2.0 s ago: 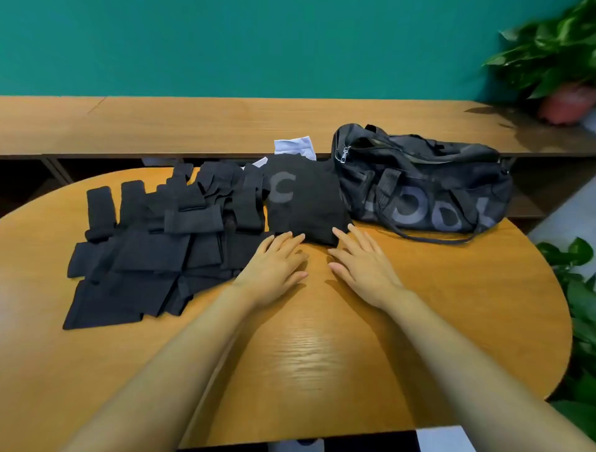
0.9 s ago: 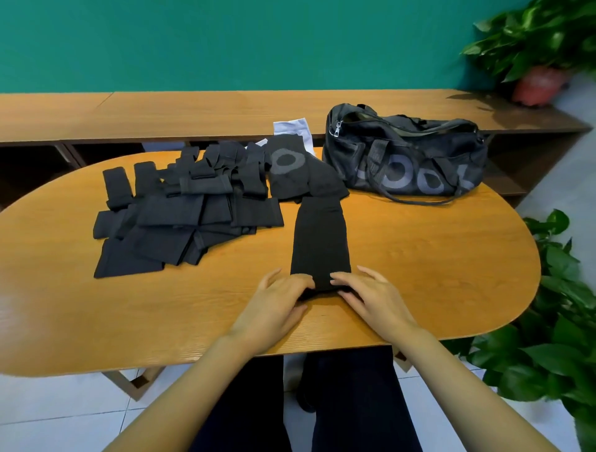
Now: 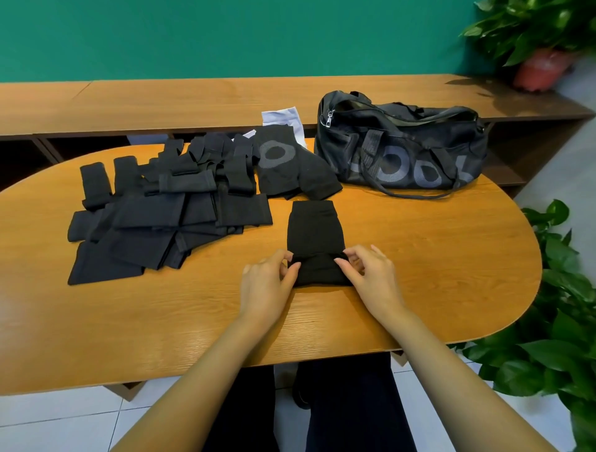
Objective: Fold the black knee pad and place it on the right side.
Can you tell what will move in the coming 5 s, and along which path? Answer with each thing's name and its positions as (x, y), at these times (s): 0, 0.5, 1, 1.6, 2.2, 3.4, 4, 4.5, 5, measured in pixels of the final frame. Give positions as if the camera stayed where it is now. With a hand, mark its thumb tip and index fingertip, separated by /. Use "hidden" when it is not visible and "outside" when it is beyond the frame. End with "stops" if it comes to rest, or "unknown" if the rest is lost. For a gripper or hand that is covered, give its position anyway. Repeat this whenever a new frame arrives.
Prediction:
black knee pad with grey ring: (317, 244) (310, 242) (306, 238) (305, 243) (303, 245) (302, 247) (303, 251) (303, 254) (311, 245)
left hand: (298, 260)/(294, 254) (290, 261)/(290, 248) (308, 287)/(309, 255) (296, 275)/(304, 261) (294, 271)/(294, 244) (293, 278)/(301, 258) (297, 283)/(298, 263) (296, 266)/(292, 242) (296, 249)/(296, 238)
right hand: (337, 258)/(342, 255) (330, 259)/(338, 249) (321, 279)/(311, 258) (320, 285)/(318, 260) (325, 266)/(326, 248) (314, 281)/(309, 256) (316, 279)/(314, 261) (319, 264)/(318, 247) (316, 232)/(323, 212)

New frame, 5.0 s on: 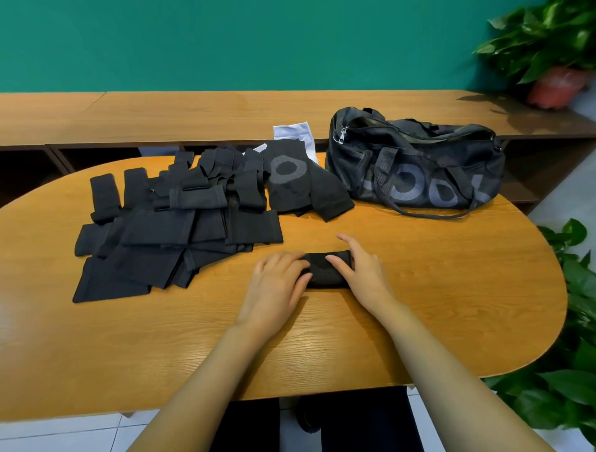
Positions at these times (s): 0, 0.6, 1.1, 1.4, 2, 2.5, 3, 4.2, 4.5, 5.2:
black knee pad with grey ring: (325, 269) (330, 249) (444, 228) (449, 219) stops
black knee pad with grey ring: (330, 193) (330, 193) (330, 193) (330, 193) (328, 190) (326, 212) (320, 238) (320, 276) (315, 276) (314, 272)
left hand: (308, 272)/(308, 260) (291, 260)/(289, 240) (290, 261)/(286, 242) (291, 259)/(287, 242) (293, 258)/(288, 246) (292, 258)/(289, 247) (325, 298)/(322, 270) (298, 299)/(295, 268) (297, 294)/(294, 269) (309, 311)/(312, 281)
right hand: (328, 253)/(335, 232) (318, 275)/(320, 247) (422, 236)/(431, 231) (431, 227)/(437, 224) (318, 228)/(326, 207) (318, 264)/(324, 249) (344, 290)/(335, 276) (343, 293)/(350, 266) (337, 295)/(344, 269) (321, 318)/(316, 281)

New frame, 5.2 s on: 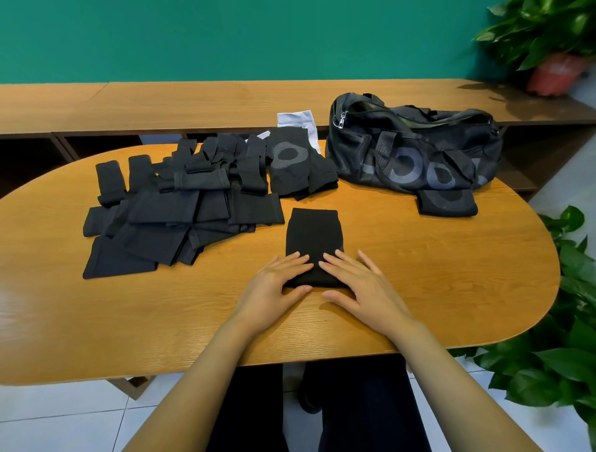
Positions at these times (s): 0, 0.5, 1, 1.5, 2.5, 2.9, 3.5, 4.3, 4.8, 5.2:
black knee pad with grey ring: (315, 246) (314, 253) (315, 253) (322, 252) (310, 252) (313, 255) (320, 251) (328, 238) (376, 200) (409, 199)
left hand: (311, 285)/(313, 257) (316, 291)/(313, 262) (305, 267)/(291, 232) (321, 279)/(319, 247) (307, 269)/(303, 245) (311, 278)/(304, 244) (305, 247)/(291, 226) (301, 241)/(297, 227) (295, 238)/(292, 230) (299, 237)/(293, 230)
right hand: (322, 290)/(318, 258) (331, 285)/(327, 265) (327, 259)/(332, 237) (330, 253)/(335, 240) (315, 274)/(316, 249) (322, 275)/(322, 253) (334, 237)/(341, 214) (325, 252)/(331, 239) (364, 212)/(371, 202) (398, 208)/(405, 202)

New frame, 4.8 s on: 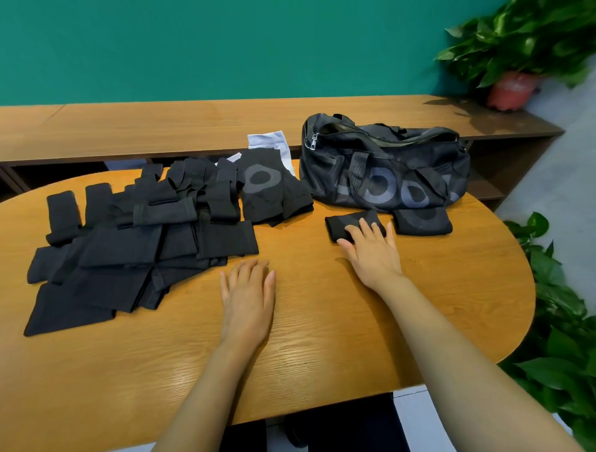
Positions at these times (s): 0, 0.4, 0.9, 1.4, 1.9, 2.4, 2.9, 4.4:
black knee pad with grey ring: (353, 225) (385, 221) (392, 223) stops
black knee pad with grey ring: (262, 183) (262, 183) (262, 183) (261, 182) (273, 216) (291, 262) (293, 287) (288, 283)
left hand: (270, 272)/(267, 261) (273, 272)/(268, 260) (260, 261)/(253, 246) (254, 260)/(248, 246) (252, 260)/(248, 249) (278, 296)/(285, 284) (294, 355)/(286, 314) (267, 323)/(261, 323)
right hand: (341, 237)/(348, 225) (375, 231)/(382, 222) (323, 231)/(328, 216) (271, 231)/(280, 213) (306, 269)/(302, 257) (322, 294)/(312, 294) (316, 312)/(305, 295) (318, 316)/(314, 306)

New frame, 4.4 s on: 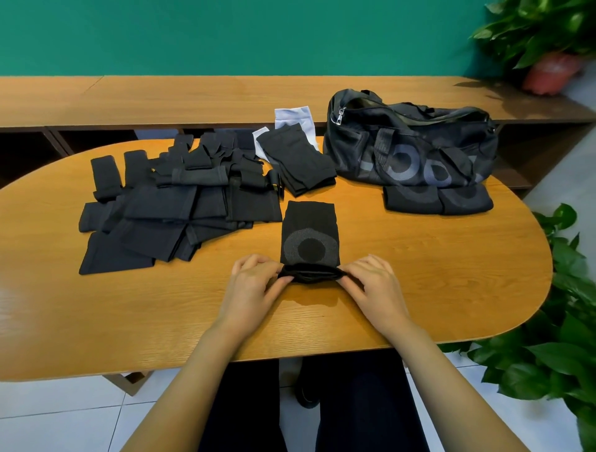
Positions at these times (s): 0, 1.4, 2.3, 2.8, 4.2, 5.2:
black knee pad with grey ring: (310, 244) (307, 257) (309, 259) (310, 257) (298, 264) (300, 278)
left hand: (290, 277)/(284, 278) (300, 293)/(304, 274) (296, 285)/(294, 268) (294, 259)/(282, 240) (299, 286)/(298, 262) (293, 284)/(291, 266)
right hand: (336, 274)/(333, 267) (317, 304)/(314, 270) (329, 283)/(331, 272) (326, 255)/(336, 247) (312, 304)/(310, 265) (314, 303)/(307, 271)

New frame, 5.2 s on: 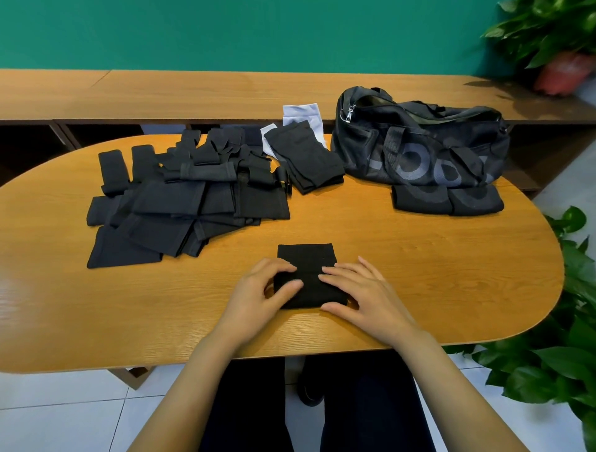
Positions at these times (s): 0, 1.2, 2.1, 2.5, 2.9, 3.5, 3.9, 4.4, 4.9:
black knee pad with grey ring: (309, 277) (340, 240) (493, 217) stops
black knee pad: (305, 155) (305, 155) (305, 155) (305, 155) (306, 154) (320, 188) (322, 222) (321, 228) (323, 245)
left hand: (302, 283)/(300, 264) (306, 235)/(302, 224) (340, 233)/(337, 225) (309, 224)/(305, 216) (293, 224)/(289, 219) (307, 237)/(296, 204) (309, 258)/(317, 248) (304, 258)/(305, 257) (303, 264)/(301, 248)
right hand: (322, 302)/(316, 270) (331, 250)/(335, 233) (469, 216)/(482, 215) (394, 209)/(404, 197) (320, 199)/(328, 189) (331, 231)/(328, 231) (333, 263)/(329, 253) (353, 265)/(347, 258) (352, 264)/(354, 240)

